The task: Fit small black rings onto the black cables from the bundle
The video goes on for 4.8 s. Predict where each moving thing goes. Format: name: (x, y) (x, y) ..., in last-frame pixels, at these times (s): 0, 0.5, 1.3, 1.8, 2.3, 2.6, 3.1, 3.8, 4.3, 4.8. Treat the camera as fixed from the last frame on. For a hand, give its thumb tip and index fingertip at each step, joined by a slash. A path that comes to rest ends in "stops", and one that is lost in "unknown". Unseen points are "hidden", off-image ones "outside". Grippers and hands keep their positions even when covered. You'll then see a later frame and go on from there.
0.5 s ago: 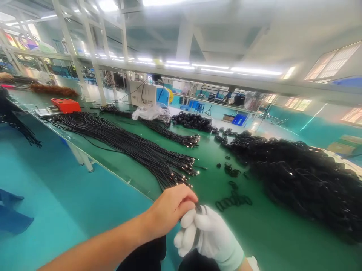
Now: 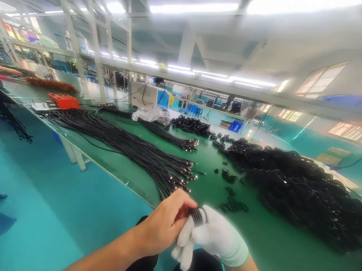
black cable with metal plugs: (196, 218) (199, 220) (201, 216) (203, 220) (203, 209) (207, 194) (209, 193) (208, 199) (212, 198) (208, 198)
left hand: (187, 216)/(195, 211) (188, 214)/(198, 212) (191, 206)/(206, 203) (200, 209)/(210, 210) (195, 194)/(208, 200) (199, 186)/(210, 192) (203, 183)/(204, 183) (200, 185)/(207, 191) (204, 205)/(204, 200) (198, 186)/(211, 189)
right hand: (195, 232)/(180, 246) (194, 244)/(187, 252) (196, 236)/(188, 236) (212, 220)/(195, 227) unknown

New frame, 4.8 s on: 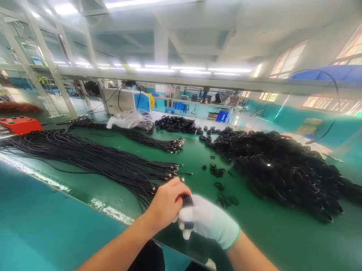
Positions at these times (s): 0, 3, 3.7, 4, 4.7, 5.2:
black cable with metal plugs: (188, 209) (203, 186) (207, 176) (212, 183) (208, 184) (206, 181)
left hand: (177, 197)/(191, 197) (207, 203)/(205, 185) (200, 177)/(200, 184) (204, 186)/(201, 192) (199, 174)/(212, 175) (199, 172)/(206, 168)
right hand: (179, 215)/(177, 212) (196, 194)/(197, 172) (201, 187)/(203, 174) (216, 205)/(204, 176) (213, 172)/(201, 181) (211, 171)/(199, 176)

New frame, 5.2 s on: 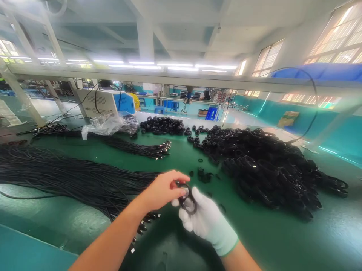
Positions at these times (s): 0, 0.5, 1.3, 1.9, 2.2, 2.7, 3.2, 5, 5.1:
black cable with metal plugs: (188, 200) (184, 214) (182, 204) (178, 213) (179, 215) (183, 208) (177, 198) hidden hidden
left hand: (181, 191)/(189, 183) (186, 197)/(192, 194) (179, 206)/(176, 212) (168, 200)/(179, 197) (169, 200)/(180, 197) (173, 195)/(179, 189) (173, 185)/(176, 179) (89, 188)/(90, 186) (98, 178)/(98, 174)
right hand: (194, 188)/(181, 194) (181, 204)/(174, 199) (177, 223)/(173, 207) (180, 206)/(168, 205) (175, 205)/(168, 206) (188, 202)/(174, 201) (177, 213)/(177, 195) unknown

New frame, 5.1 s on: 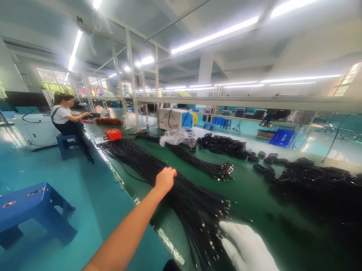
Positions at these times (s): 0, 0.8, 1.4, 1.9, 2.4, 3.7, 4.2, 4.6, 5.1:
black cable with metal plugs: (176, 177) (200, 180) outside (284, 231) outside outside outside (296, 268) outside
left hand: (177, 178)/(175, 174) (188, 163)/(194, 163) (272, 256)/(274, 270) (246, 215)/(247, 222) outside (247, 232)/(247, 244) outside/(264, 260) (239, 231)/(240, 239) outside/(256, 265)

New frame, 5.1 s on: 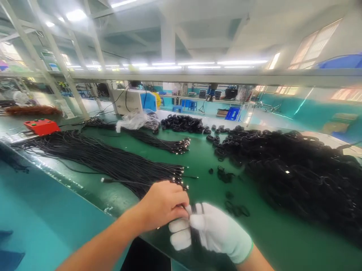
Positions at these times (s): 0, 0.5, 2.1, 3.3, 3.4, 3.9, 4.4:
black cable with metal plugs: (195, 223) (200, 204) (201, 233) (177, 240) (166, 268) (188, 229) outside
left hand: (189, 213)/(184, 211) (177, 192)/(175, 202) (187, 214)/(200, 212) (158, 267)/outside (159, 250)/(157, 256) (163, 254)/(168, 259) (174, 233)/(176, 239)
right hand: (193, 219)/(180, 216) (206, 189)/(196, 180) (194, 228)/(169, 234) (178, 219)/(168, 215) (162, 263)/(146, 256) (191, 213)/(181, 201) outside/(162, 267)

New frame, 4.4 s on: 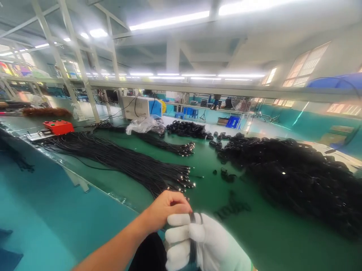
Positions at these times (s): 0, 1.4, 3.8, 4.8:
black cable with metal plugs: (193, 236) (200, 222) hidden hidden
left hand: (191, 210)/(192, 215) (180, 224)/(183, 232) unknown
right hand: (193, 229)/(186, 228) (206, 205)/(196, 193) unknown

